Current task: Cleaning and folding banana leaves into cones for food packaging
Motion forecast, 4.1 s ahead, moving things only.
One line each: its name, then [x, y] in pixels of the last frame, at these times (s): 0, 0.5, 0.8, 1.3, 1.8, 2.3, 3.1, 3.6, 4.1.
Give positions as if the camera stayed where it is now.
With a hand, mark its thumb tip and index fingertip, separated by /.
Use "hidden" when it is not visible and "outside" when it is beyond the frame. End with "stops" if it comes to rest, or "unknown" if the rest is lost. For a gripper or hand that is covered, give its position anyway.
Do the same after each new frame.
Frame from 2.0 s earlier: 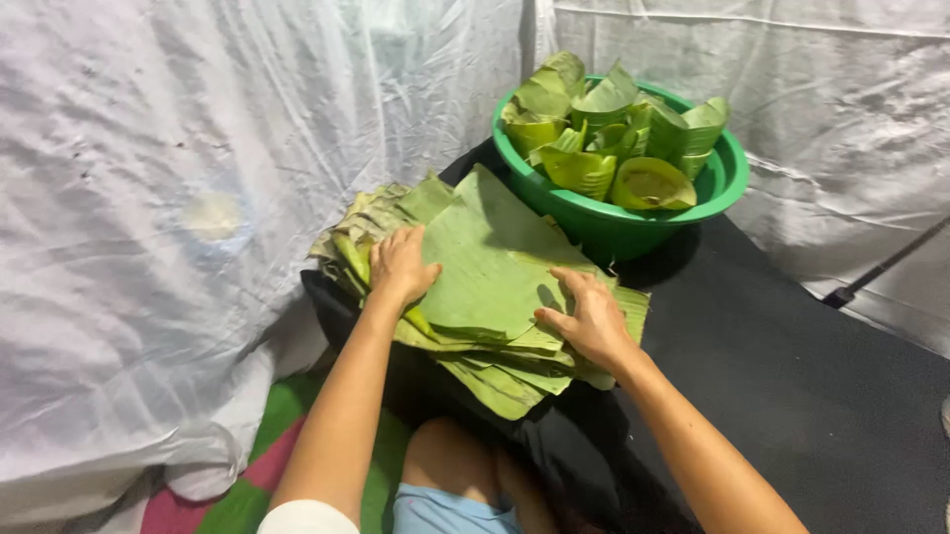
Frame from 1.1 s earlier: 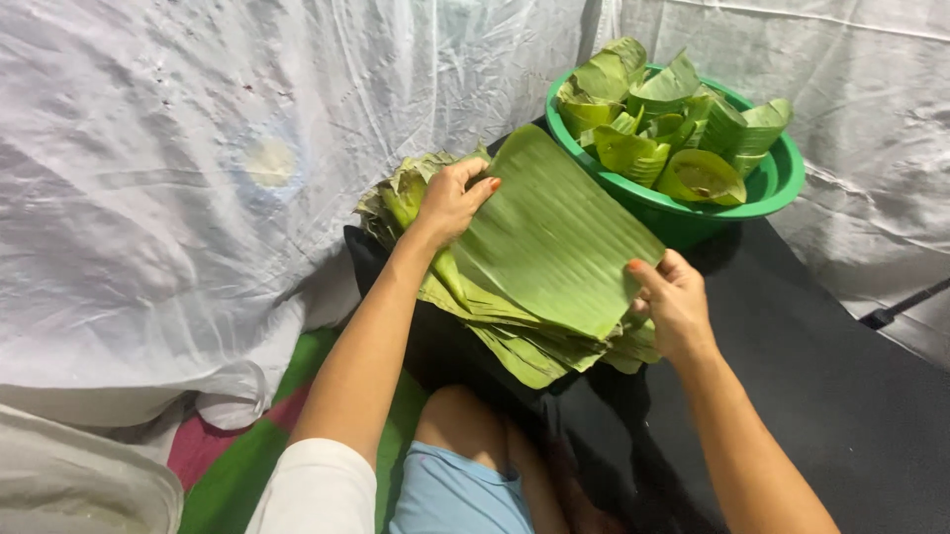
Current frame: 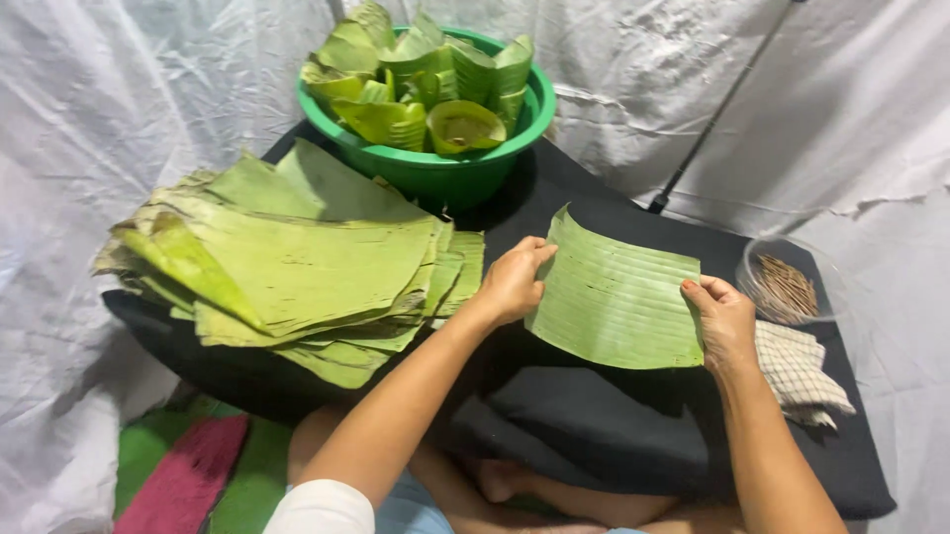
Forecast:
rectangular green banana leaf piece: [616, 297] [627, 322] stops
white checkered cloth: [796, 371] [792, 359] [732, 322] [654, 314] [657, 312] [654, 338] [803, 393] [774, 376] [668, 316]
left hand: [541, 286]/[558, 249] [559, 317]/[561, 278] [556, 316]/[564, 284] [559, 321]/[566, 286] [559, 317]/[567, 282] [556, 316]/[566, 282] [552, 303]/[567, 282] [554, 307]/[567, 289] [548, 309]/[565, 290]
right hand: [687, 280]/[691, 276] [757, 370]/[758, 336] [734, 325]/[725, 293] [646, 323]/[643, 296] [645, 325]/[646, 296] [654, 373]/[635, 339] [707, 337]/[700, 324] [746, 374]/[749, 342] [666, 328]/[660, 305]

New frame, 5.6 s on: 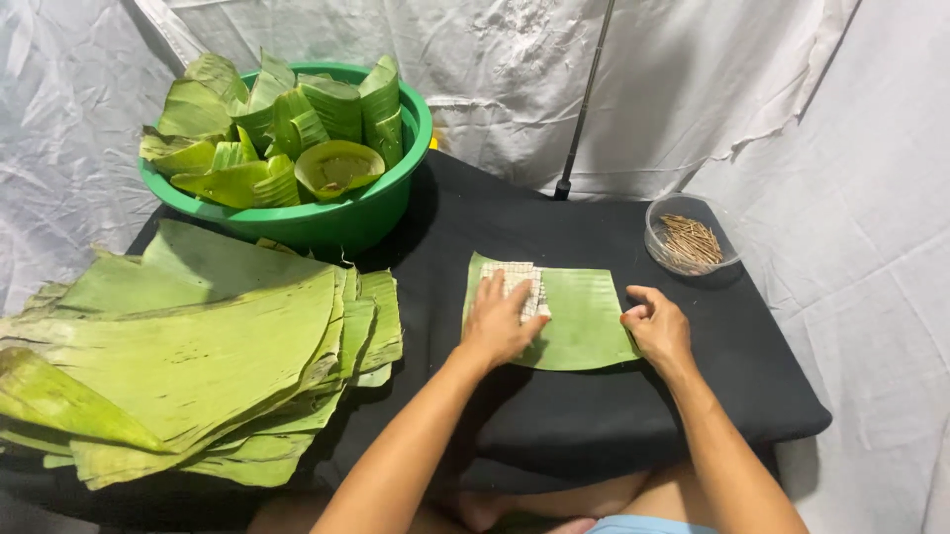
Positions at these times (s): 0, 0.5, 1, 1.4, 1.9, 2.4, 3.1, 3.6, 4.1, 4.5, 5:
rectangular green banana leaf piece: [552, 314] [540, 311] [536, 311] [543, 317] [545, 316] [548, 315] [539, 308] [543, 307] [544, 312] [574, 291] [545, 313]
white checkered cloth: [514, 291] [557, 292] [584, 319] [515, 317] [481, 308] [493, 280] [553, 320] [587, 315] [690, 313] [683, 323] [683, 323]
left hand: [542, 318]/[527, 284] [557, 318]/[569, 296] [583, 351]/[596, 328] [523, 350]/[527, 322] [487, 336]/[493, 310] [500, 297]/[505, 282] [469, 301]/[452, 266] [474, 331]/[484, 319] [476, 333]/[483, 322] [484, 306]/[485, 276] [485, 318]/[464, 271]
right hand: [626, 318]/[628, 289] [621, 319]/[614, 307] [621, 319]/[615, 308] [619, 319]/[614, 307] [619, 319]/[614, 307] [616, 320]/[612, 306] [610, 310]/[613, 283] [589, 353]/[573, 341] [674, 372]/[640, 324] [670, 296]/[665, 286] [607, 274]/[645, 242]

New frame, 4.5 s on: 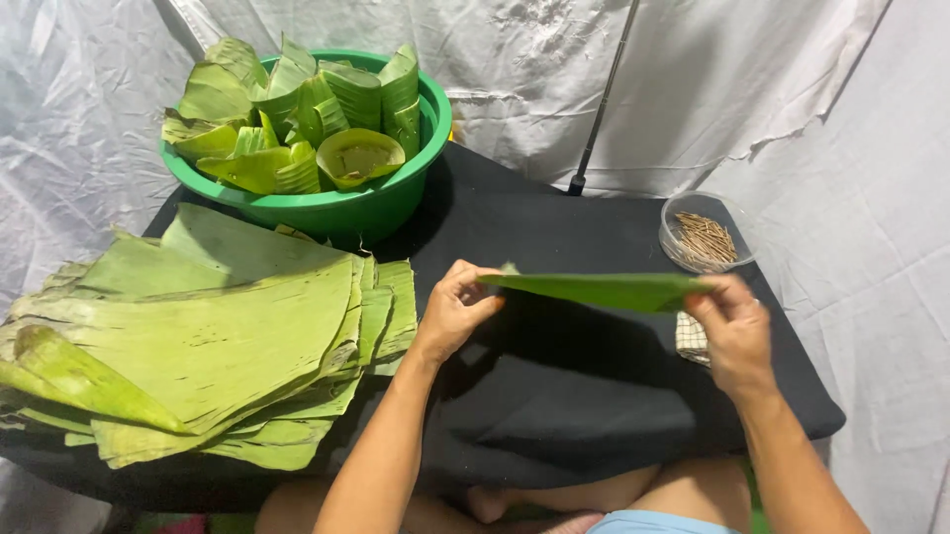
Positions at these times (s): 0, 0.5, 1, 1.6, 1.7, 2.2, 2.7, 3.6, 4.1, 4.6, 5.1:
rectangular green banana leaf piece: [594, 289] [561, 310] [557, 317] stops
white checkered cloth: [695, 332] [695, 332] [695, 332] [571, 273] [529, 291] [569, 286] [601, 299] [713, 329] [713, 329] [696, 326] [596, 311]
left hand: [504, 302]/[505, 272] [503, 313]/[482, 266] [491, 318]/[491, 282] [484, 318]/[495, 281] [485, 318]/[496, 281] [485, 319]/[495, 282] [485, 318]/[493, 283] [487, 307]/[489, 278] [478, 305]/[494, 272] [491, 312]/[492, 277] [499, 326]/[501, 302]
right hand: [691, 297]/[686, 287] [624, 272]/[664, 241] [617, 313]/[618, 286] [573, 312]/[545, 286] [528, 332]/[500, 304] [563, 323]/[538, 299] [590, 336]/[565, 307] [631, 279]/[619, 272] [621, 286]/[603, 265] [688, 323]/[692, 288] [635, 274]/[631, 260]

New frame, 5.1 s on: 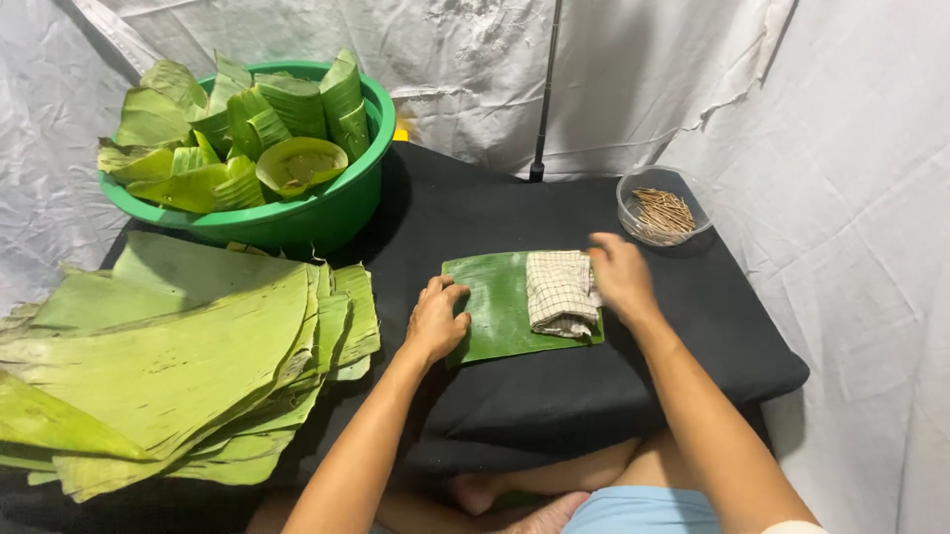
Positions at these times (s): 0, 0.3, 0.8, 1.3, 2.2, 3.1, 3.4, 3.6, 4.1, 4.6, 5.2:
white checkered cloth: [563, 292] [566, 291] [559, 280] [494, 278] [475, 312] [498, 306] [494, 303] [586, 304] [663, 287] stops
left hand: [468, 318]/[468, 294] [567, 295]/[560, 257] [566, 309]/[568, 276] [495, 299]/[503, 273] [474, 339]/[481, 312] [451, 318]/[458, 296] [456, 324]/[455, 305] [468, 329]/[455, 301] [461, 301]/[443, 267] [460, 294]/[468, 267] [454, 285]/[458, 269]
right hand: [595, 251]/[591, 238] [601, 272]/[610, 253] [587, 257]/[587, 259] [595, 260]/[591, 264] [594, 262]/[590, 264] [553, 271]/[562, 259] [502, 335]/[493, 303] [609, 326]/[592, 301] [615, 275]/[597, 262] [587, 255]/[576, 251] [605, 231]/[607, 229]

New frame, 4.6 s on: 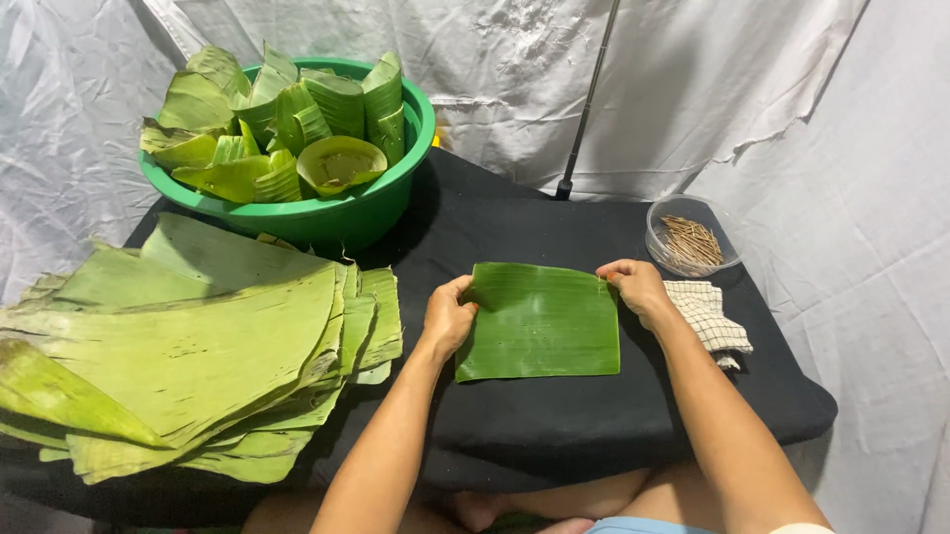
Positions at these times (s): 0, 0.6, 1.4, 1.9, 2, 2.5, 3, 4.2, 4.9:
rectangular green banana leaf piece: [542, 320] [538, 321] [537, 299] [563, 286] [569, 288] [549, 311] [543, 318] [542, 307] [537, 287]
left hand: [480, 304]/[490, 277] [475, 294]/[480, 279] [473, 279]/[476, 265] [474, 281]/[481, 271] [478, 283]/[486, 271] [474, 298]/[489, 295] [478, 306]/[482, 284] [467, 298]/[488, 249] [486, 305]/[461, 251]
right hand: [608, 277]/[597, 272] [630, 255]/[631, 253] [614, 268]/[616, 256] [665, 288]/[657, 290] [683, 296]/[671, 294] [620, 331]/[611, 326] [604, 338]/[593, 287] [610, 282]/[606, 255] [587, 323]/[588, 313]

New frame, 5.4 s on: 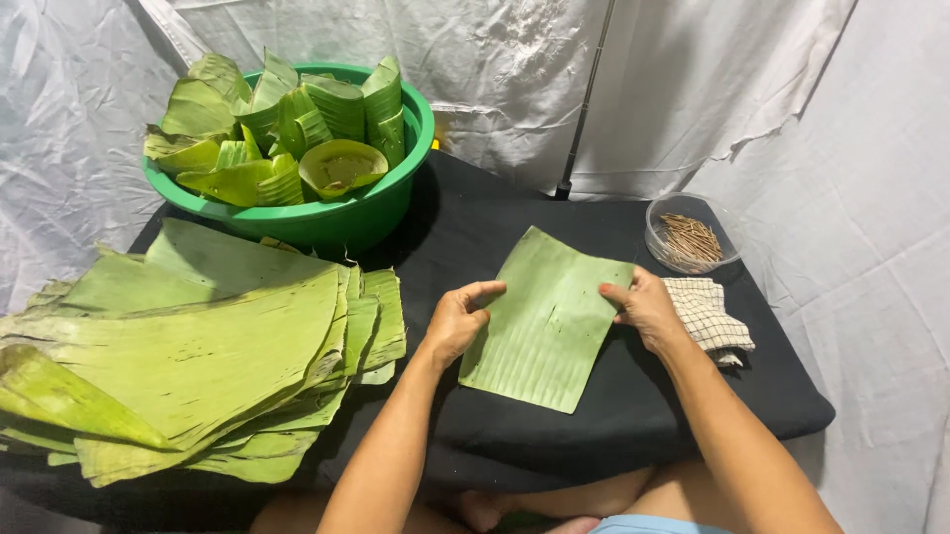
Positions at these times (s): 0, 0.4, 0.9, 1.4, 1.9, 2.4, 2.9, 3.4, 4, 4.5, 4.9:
rectangular green banana leaf piece: [546, 320] [538, 330] [526, 328] [527, 327] [536, 331] [529, 298] [532, 317] [531, 311] [543, 298] [555, 311] [555, 314]
left hand: [485, 321]/[507, 284] [494, 300]/[503, 283] [485, 298]/[504, 282] [477, 301]/[497, 280] [493, 306]/[498, 290] [479, 283]/[481, 263] [483, 298]/[491, 288] [484, 284]/[487, 277] [484, 284]/[484, 270] [490, 294]/[490, 283] [489, 290]/[490, 282]
right hand: [597, 285]/[607, 276] [596, 292]/[600, 284] [576, 272]/[563, 293] [558, 300]/[556, 299] [573, 297]/[566, 293] [592, 271]/[585, 286] [556, 291]/[556, 281] [563, 300]/[559, 300] [569, 282]/[567, 267] [578, 288]/[573, 262] [578, 305]/[576, 288]

